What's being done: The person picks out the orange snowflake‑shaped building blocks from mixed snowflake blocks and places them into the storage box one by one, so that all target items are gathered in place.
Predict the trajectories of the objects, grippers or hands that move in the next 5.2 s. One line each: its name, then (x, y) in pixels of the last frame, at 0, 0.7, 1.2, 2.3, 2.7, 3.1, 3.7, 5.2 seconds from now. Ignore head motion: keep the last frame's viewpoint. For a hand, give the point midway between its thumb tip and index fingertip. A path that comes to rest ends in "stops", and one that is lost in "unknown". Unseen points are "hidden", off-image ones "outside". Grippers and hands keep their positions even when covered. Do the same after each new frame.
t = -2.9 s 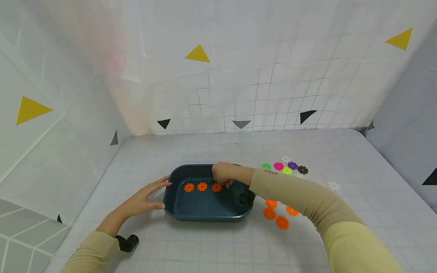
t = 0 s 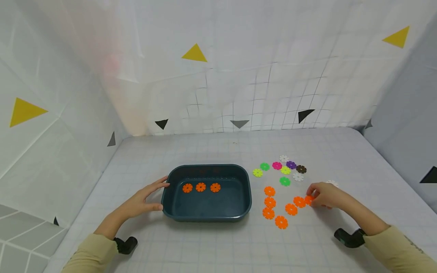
orange snowflake block: (310, 200) (313, 201) (309, 191) (266, 164) (252, 161) (236, 164) (223, 173) (231, 187)
right hand: (314, 202) (316, 200) (312, 190) (270, 163) (256, 160) (240, 163) (225, 172) (234, 186)

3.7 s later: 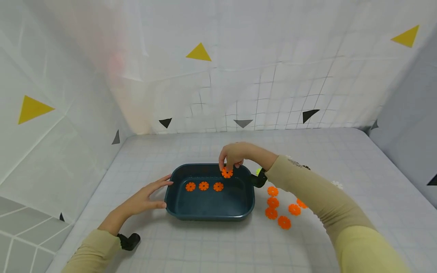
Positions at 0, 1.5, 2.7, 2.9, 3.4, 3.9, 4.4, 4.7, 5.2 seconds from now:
orange snowflake block: (227, 172) (234, 187) (235, 189) (234, 188) (233, 188) (233, 188) (230, 186) stops
right hand: (229, 171) (237, 186) (242, 190) (241, 189) (239, 189) (241, 188) (237, 185) (236, 175) (264, 171)

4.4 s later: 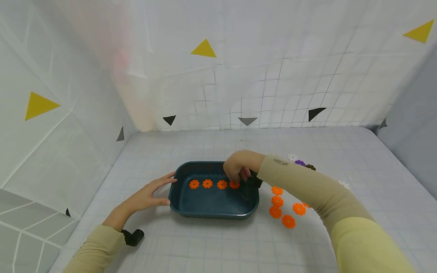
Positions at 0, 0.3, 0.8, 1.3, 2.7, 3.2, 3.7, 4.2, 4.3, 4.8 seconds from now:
orange snowflake block: (307, 205) (307, 205) (307, 205) (307, 205) (308, 202) (308, 196) (299, 185) (275, 175) (271, 173) (255, 166)
right hand: (241, 183) (241, 173) (269, 170) (298, 185) (311, 205) (311, 196) (302, 185) (280, 176) (276, 174) (260, 166)

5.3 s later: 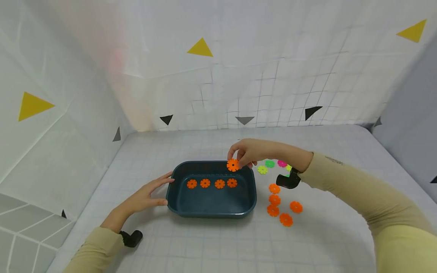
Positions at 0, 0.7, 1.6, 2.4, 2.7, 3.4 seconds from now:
orange snowflake block: (233, 165) (209, 175) (193, 188) (192, 195) stops
right hand: (238, 165) (214, 175) (199, 188) (199, 194) (196, 195) (199, 176)

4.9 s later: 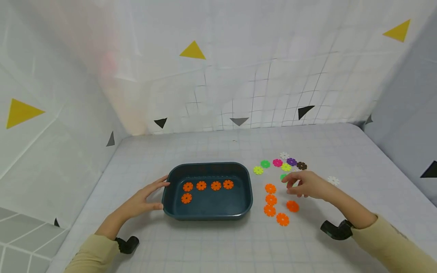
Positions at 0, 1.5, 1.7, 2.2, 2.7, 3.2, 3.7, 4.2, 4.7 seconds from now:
orange snowflake block: (292, 206) (292, 206) (292, 204) (290, 193) (282, 179) (262, 171) (242, 168) (231, 164) (215, 167)
right hand: (288, 189) (295, 205) (295, 202) (294, 190) (287, 178) (268, 170) (248, 167) (236, 162) (220, 165)

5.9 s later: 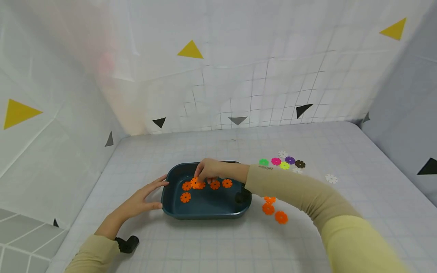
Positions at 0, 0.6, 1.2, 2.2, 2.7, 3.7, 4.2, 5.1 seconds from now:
orange snowflake block: (195, 183) (197, 192) (198, 196) stops
right hand: (201, 181) (202, 189) (201, 195) (200, 197) (207, 171) (283, 191) (283, 211) (286, 218)

